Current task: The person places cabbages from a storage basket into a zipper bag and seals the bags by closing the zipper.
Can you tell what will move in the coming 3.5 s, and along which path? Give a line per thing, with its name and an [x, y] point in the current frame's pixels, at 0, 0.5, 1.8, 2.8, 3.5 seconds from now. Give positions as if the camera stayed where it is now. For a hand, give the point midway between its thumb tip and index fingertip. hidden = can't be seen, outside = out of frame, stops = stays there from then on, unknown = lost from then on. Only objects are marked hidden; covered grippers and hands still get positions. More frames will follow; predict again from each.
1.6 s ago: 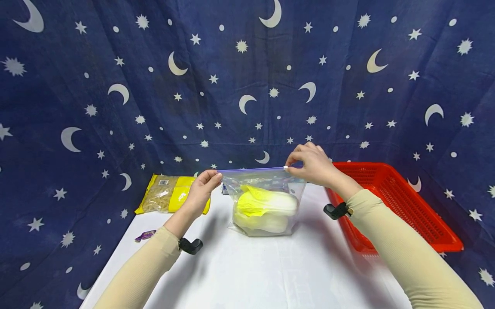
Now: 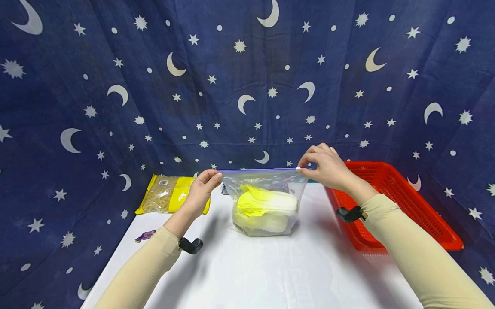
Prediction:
clear zipper bag with cabbages: [265, 203] [265, 203] [263, 183] [261, 219] [261, 213]
left hand: [222, 175] [222, 175] [221, 167] [220, 239] [223, 234]
right hand: [302, 171] [306, 171] [307, 162] [310, 243] [305, 236]

